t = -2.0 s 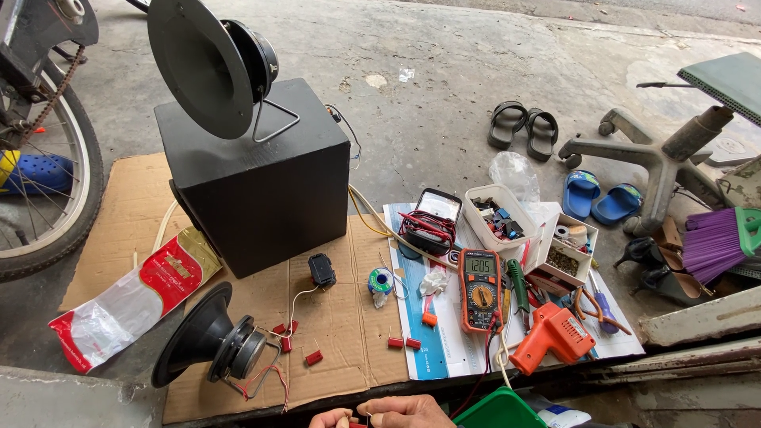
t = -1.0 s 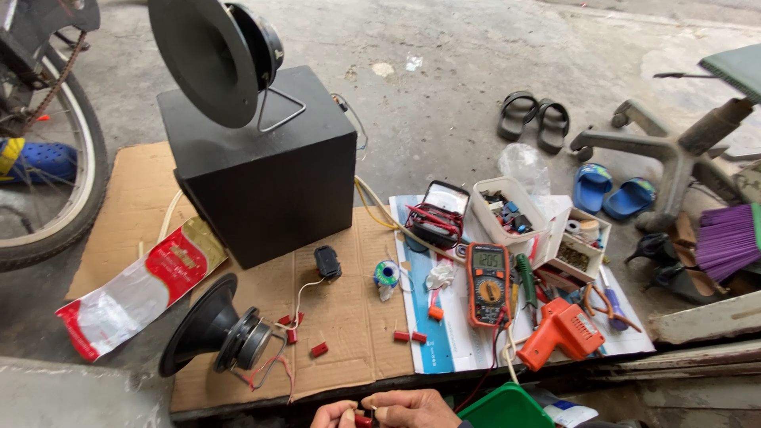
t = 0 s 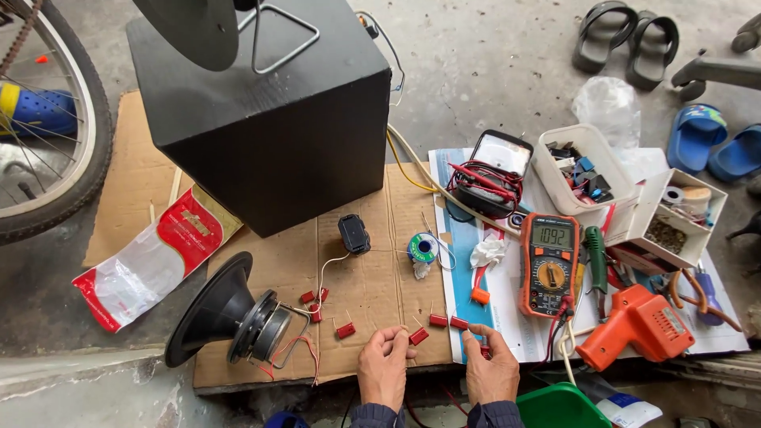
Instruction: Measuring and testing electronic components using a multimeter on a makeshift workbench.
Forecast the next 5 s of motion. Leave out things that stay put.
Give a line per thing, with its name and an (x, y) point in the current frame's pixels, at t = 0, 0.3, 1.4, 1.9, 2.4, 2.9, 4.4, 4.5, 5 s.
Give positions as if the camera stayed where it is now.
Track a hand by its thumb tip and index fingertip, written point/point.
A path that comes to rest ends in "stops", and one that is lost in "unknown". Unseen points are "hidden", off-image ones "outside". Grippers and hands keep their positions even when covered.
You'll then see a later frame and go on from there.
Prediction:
red film capacitor: (419, 336) (417, 328) (409, 319) stops
red film capacitor: (438, 320) (438, 320) (432, 316) (414, 353) (392, 396) (396, 399) (407, 405) (407, 405) (425, 387)
red multimeter probe: (485, 350) (466, 345) (440, 323) (473, 392) (457, 415) hidden outside outside outside
black multimeter probe: (388, 347) (389, 343) hidden (390, 404) (349, 398) (353, 402) (367, 402) (366, 402) (381, 425)
left hand: (402, 337)/(408, 334) (403, 332)/(407, 329) (397, 356)/(406, 361) (421, 409)/(420, 398) (379, 389)/(381, 387) (385, 392)/(385, 387) (395, 397)/(398, 388) (396, 397)/(398, 387) (371, 396)/(388, 391)
right hand: (466, 336)/(470, 331) (449, 333)/(448, 335) (435, 324)/(443, 319) (436, 398)/(441, 411) (432, 419)/(432, 407) (442, 412)/(441, 392) outside/(408, 413) outside/(408, 413) (437, 422)/(418, 403)

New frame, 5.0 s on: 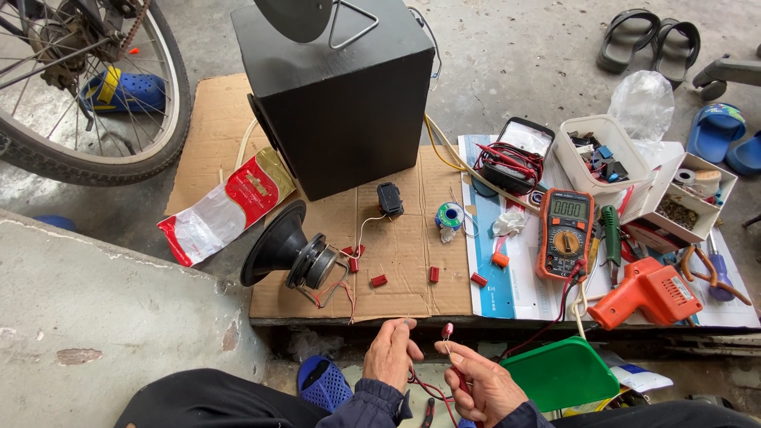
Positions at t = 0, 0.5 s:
black multimeter probe: (409, 353) (419, 375)
left hand: (401, 326)/(415, 328) (427, 341)/(436, 344)

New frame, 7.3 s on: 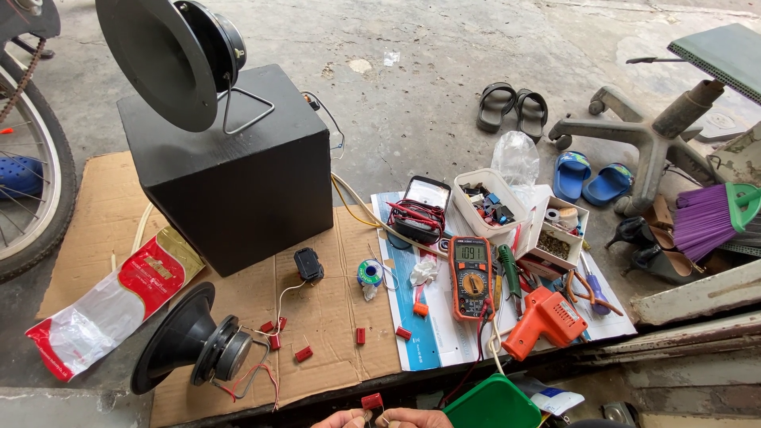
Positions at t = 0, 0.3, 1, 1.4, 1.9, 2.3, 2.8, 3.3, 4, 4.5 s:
red film capacitor: (372, 401) (360, 394) (297, 330) stops
red film capacitor: (403, 333) (403, 333) (403, 333) (396, 348) (386, 371) (387, 376) (366, 365) (380, 367) (380, 372) (378, 381)
red multimeter probe: hidden hidden (421, 335) (417, 344) (411, 359) (412, 364) (426, 416) (409, 418) (414, 422) (393, 409)
black multimeter probe: hidden (353, 419) hidden hidden (374, 382) (376, 390) hidden hidden hidden hidden
right hand: (391, 422)/(377, 422) (385, 419)/(370, 416) (407, 332)/(419, 322) (406, 324)/(415, 325) (390, 368)/(394, 376) (391, 372)/(396, 377) (427, 376)/(411, 363) (403, 393)/(389, 383) (405, 397)/(392, 385) (401, 405)/(386, 396)

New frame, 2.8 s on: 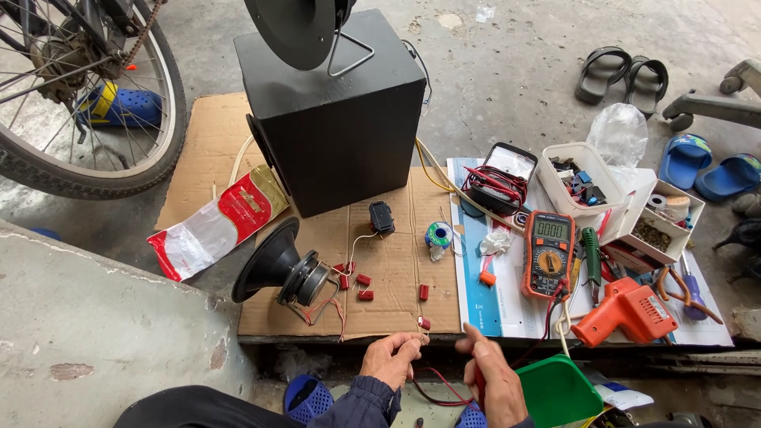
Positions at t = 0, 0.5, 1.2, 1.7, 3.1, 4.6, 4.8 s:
red film capacitor: (424, 323) (438, 327) (437, 332) (433, 341) (431, 349) (432, 348) (441, 330)
red multimeter probe: (479, 380) (461, 380) (464, 385) (444, 370) hidden hidden hidden
left hand: (413, 343)/(425, 343) (419, 347)/(430, 346) (418, 353)/(429, 352) (411, 358)/(423, 358) (412, 364)/(421, 364) (411, 365)/(420, 366) (422, 346)/(426, 348)
right hand: (486, 343)/(468, 330) (457, 356)/(443, 344) (457, 361)/(445, 348) (451, 367)/(438, 357) (448, 372)/(433, 364) (451, 375)/(436, 367) (460, 358)/(444, 351)

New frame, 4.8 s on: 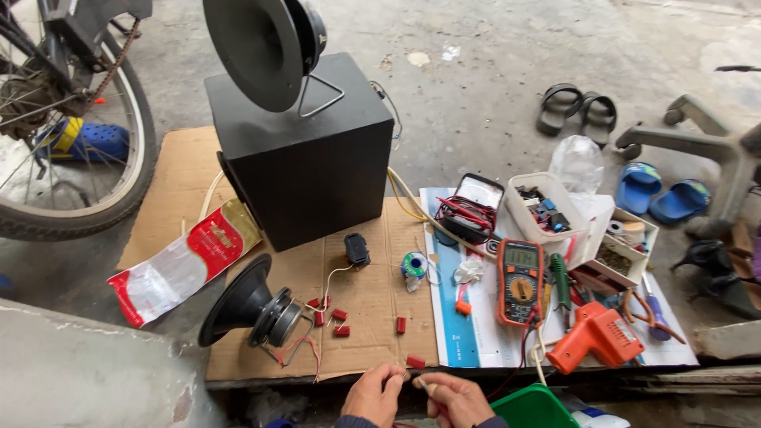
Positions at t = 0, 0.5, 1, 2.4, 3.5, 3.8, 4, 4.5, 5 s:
red film capacitor: (401, 325) (401, 325) (390, 312) (387, 306) stops
red film capacitor: (415, 361) (417, 320) stops
orange capacitor: (463, 307) (463, 307) (460, 305) (391, 326) stops
red multimeter probe: hidden (430, 346) (470, 320) (439, 338) (413, 335) (416, 329) (415, 330) (413, 334) (412, 338)
left hand: (396, 379)/(401, 380) (403, 341)/(406, 341) (396, 335)/(393, 327) (371, 371)/(373, 372) (381, 347)/(381, 344) (382, 342)/(387, 347) (384, 343)/(387, 349) stops
right hand: (436, 388)/(419, 382) (437, 344)/(423, 339) (458, 320)/(469, 301) (428, 335)/(432, 330) (418, 341)/(410, 327) (417, 330)/(418, 330) (417, 337)/(411, 324) (415, 331)/(409, 331) (414, 336)/(407, 333)

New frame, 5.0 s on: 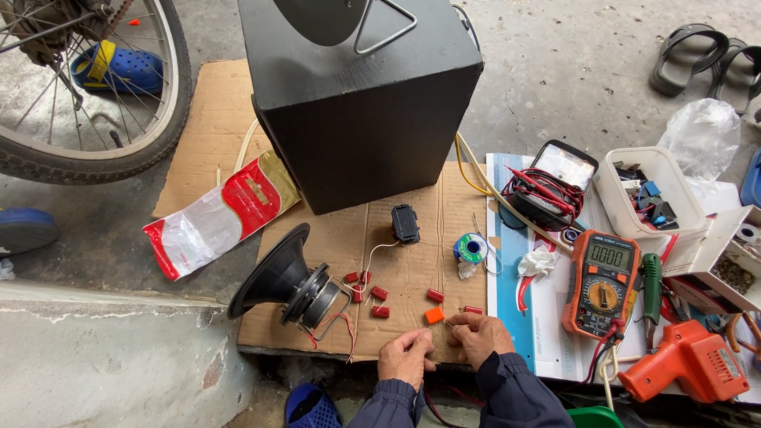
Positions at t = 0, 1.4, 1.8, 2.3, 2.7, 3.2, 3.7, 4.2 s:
orange capacitor: (434, 315) (450, 349) (443, 358) (437, 358) stops
red multimeter probe: (455, 332) (465, 370) (458, 380) (454, 384) stops
left hand: (425, 339)/(431, 335) (434, 374)/(437, 369) (425, 379)/(428, 375) (419, 376)/(425, 372) stops
right hand: (458, 331)/(450, 324) (475, 376)/(465, 359) (470, 388)/(456, 376) (464, 389)/(450, 378) stops

